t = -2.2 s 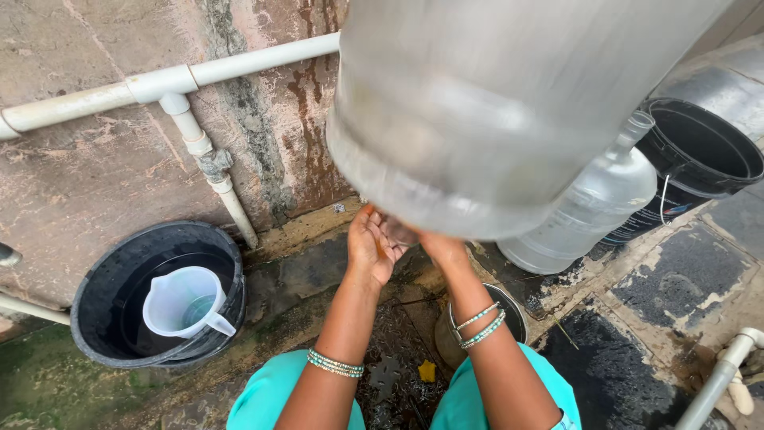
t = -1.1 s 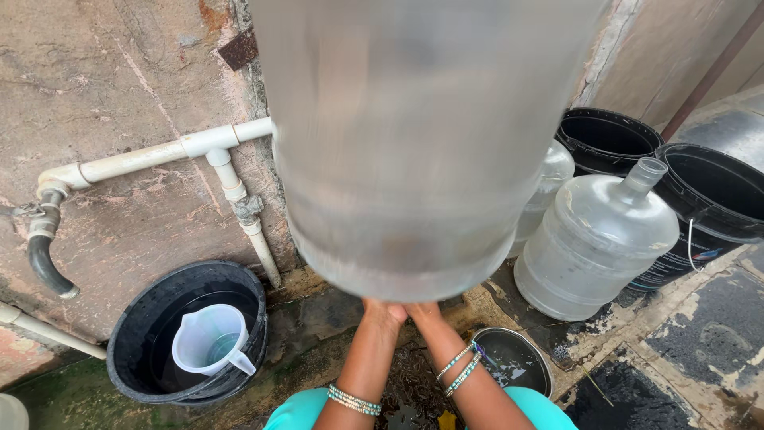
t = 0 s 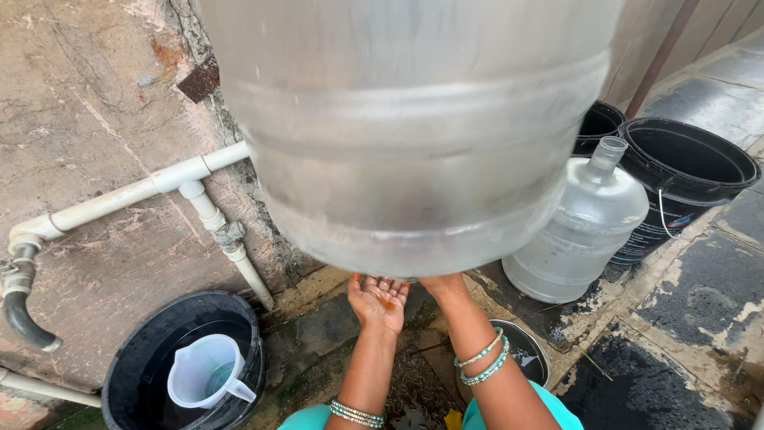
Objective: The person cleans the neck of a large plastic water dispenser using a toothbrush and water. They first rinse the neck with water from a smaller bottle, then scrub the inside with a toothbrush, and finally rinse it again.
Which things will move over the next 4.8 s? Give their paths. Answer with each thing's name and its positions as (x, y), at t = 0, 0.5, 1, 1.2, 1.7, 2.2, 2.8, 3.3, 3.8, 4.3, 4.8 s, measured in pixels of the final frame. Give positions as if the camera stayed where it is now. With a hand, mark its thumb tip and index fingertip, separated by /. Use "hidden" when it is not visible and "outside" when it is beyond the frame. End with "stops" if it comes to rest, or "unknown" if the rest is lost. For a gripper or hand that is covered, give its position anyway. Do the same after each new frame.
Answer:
large clear plastic water jug: (412, 125) (387, 131) (397, 149) (384, 151) (349, 156) (308, 163) (333, 162) (396, 174) (366, 166) (342, 159) (322, 153)
left hand: (347, 270)/(379, 256) (341, 262)/(372, 247) (357, 267)/(375, 254) (360, 257)/(390, 243) (262, 255)/(291, 231) (229, 257)/(275, 215) (247, 264)/(283, 227) (272, 253)/(292, 219) (353, 249)/(388, 241) (346, 262)/(379, 251) (338, 264)/(365, 251)
right hand: (393, 230)/(404, 219) (372, 256)/(383, 243) (377, 255)/(384, 237) unknown

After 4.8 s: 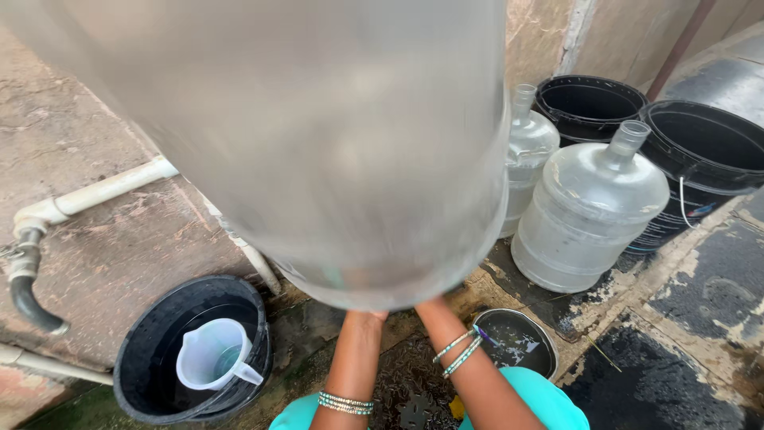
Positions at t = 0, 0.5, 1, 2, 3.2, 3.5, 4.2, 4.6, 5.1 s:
large clear plastic water jug: (328, 137) (384, 142) (353, 105) (457, 130) (457, 124) (560, 92) (413, 147) (500, 146) (288, 168)
left hand: (344, 250)/(372, 237) (327, 242)/(349, 228) (311, 241)/(332, 226) (367, 255)/(386, 247) (321, 191)/(324, 158) (328, 175)/(325, 143) (295, 222)/(307, 187) (281, 219)/(287, 186) (242, 245)/(259, 206)

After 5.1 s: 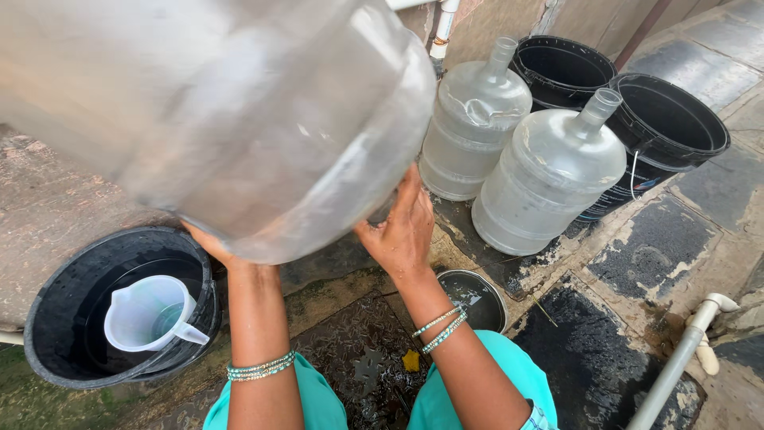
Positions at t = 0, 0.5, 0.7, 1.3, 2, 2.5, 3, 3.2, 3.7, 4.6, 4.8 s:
large clear plastic water jug: (239, 107) (475, 84) (416, 94) (415, 99) (444, 79) (440, 85) (460, 52) (410, 96) (271, 91) (220, 100) (377, 93)
left hand: (183, 196)/(203, 150) (226, 167)/(247, 134) (231, 172)/(260, 138) (223, 171)/(240, 124) (295, 182)/(354, 174) (289, 185)/(364, 174) (250, 174)/(299, 147) (239, 178)/(285, 153) (198, 188)/(223, 150) (214, 186)/(235, 149) (232, 189)/(248, 131)
right hand: (354, 207)/(413, 160) (369, 207)/(379, 187) (362, 217)/(366, 202) (353, 212)/(365, 187) (361, 200)/(375, 173) (352, 209)/(361, 187) (382, 187)/(393, 168) (364, 209)/(375, 195) (360, 238)/(368, 222) (374, 221)/(385, 204) (369, 224)/(381, 212)

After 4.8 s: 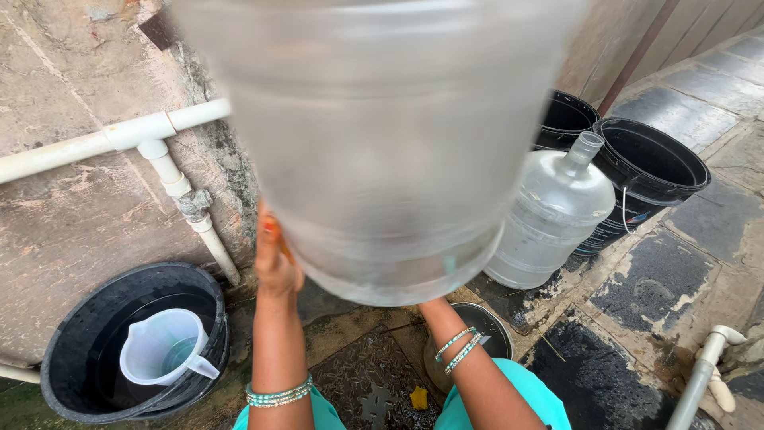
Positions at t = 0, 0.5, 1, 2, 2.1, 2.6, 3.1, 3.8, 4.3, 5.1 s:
large clear plastic water jug: (382, 137) (401, 123) (361, 131) (413, 136) (482, 127) (439, 139) (320, 154) (492, 113) (377, 156) (441, 139)
left hand: (251, 223)/(266, 172) (231, 222)/(263, 182) (255, 219)/(272, 188) (277, 204)/(289, 172) (291, 202)/(310, 158) (253, 209)/(283, 174) (234, 216)/(247, 179) (379, 225)/(404, 226) (360, 250)/(377, 242) (378, 243)/(396, 237)
right hand: (375, 258)/(386, 247) (374, 258)/(384, 245) (382, 258)/(394, 248) (383, 252)/(396, 239) (388, 244)/(401, 230) (390, 245)/(400, 228) (371, 247)/(378, 240) (410, 207)/(421, 191) (363, 247)/(382, 233) (385, 228)/(417, 203)

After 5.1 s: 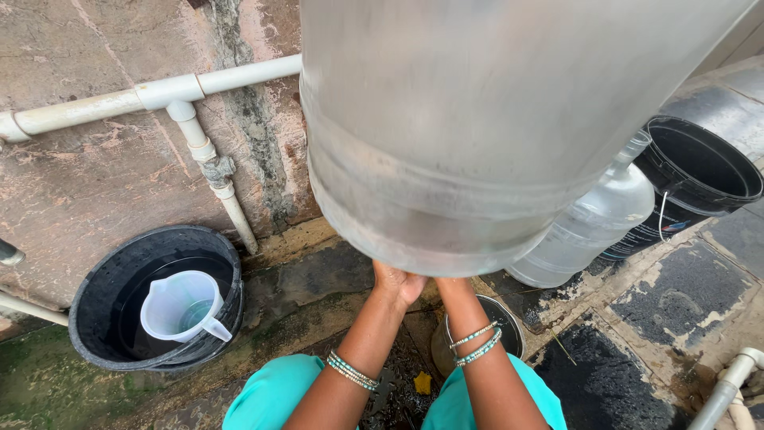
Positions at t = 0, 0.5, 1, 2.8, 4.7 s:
large clear plastic water jug: (472, 125) (348, 81) (174, 252) hidden hidden
large clear plastic water jug: (585, 223) (585, 223) (585, 223) (585, 223) (457, 238)
left hand: (395, 227)/(414, 223) (296, 185)/(317, 177) outside unknown
right hand: (404, 212)/(439, 189) (470, 205)/(473, 143) (375, 266)/(317, 278) (499, 259)/(516, 239) (520, 174)/(526, 174)

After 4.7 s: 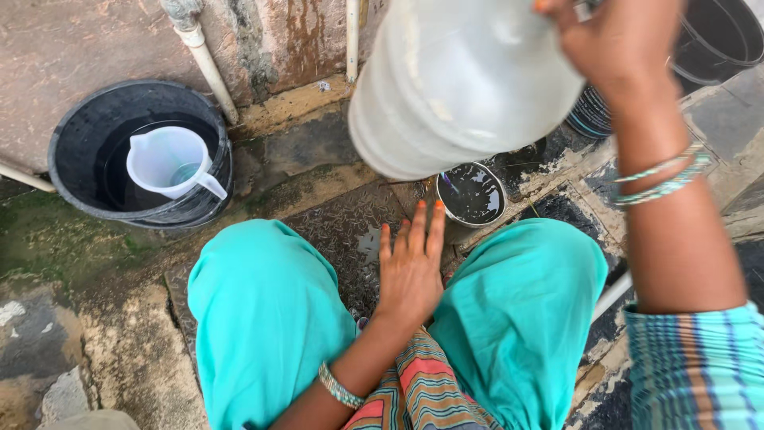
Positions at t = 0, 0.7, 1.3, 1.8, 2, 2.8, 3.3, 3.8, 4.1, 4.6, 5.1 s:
large clear plastic water jug: (460, 84) (361, 153) (371, 146) (371, 146) (371, 146) (371, 146) (371, 146) (371, 146) (371, 146) (375, 154) (388, 157)
handful of gravel: hidden hidden hidden hidden hidden hidden (474, 204) (468, 211) (467, 210) (472, 213) (495, 190)
left hand: (433, 261)/(438, 205) (453, 335)/(458, 273) (411, 261)/(405, 210) (411, 130)/(391, 63) (414, 127)/(396, 77) (419, 124)/(393, 73) (409, 120)/(384, 72) (406, 124)/(381, 76) (409, 122)/(377, 70) (426, 135)/(388, 100) (445, 134)/(417, 95)
right hand: (530, 18)/(537, 17) (374, 105)/(382, 87) (458, 140)/(455, 151) (433, 192)/(459, 173) (424, 203)/(436, 189) (437, 224)/(451, 223) (485, 174)/(467, 179) (483, 193)/(474, 183) (480, 190)/(473, 181) (488, 194)/(483, 186) (512, 181)/(512, 169)

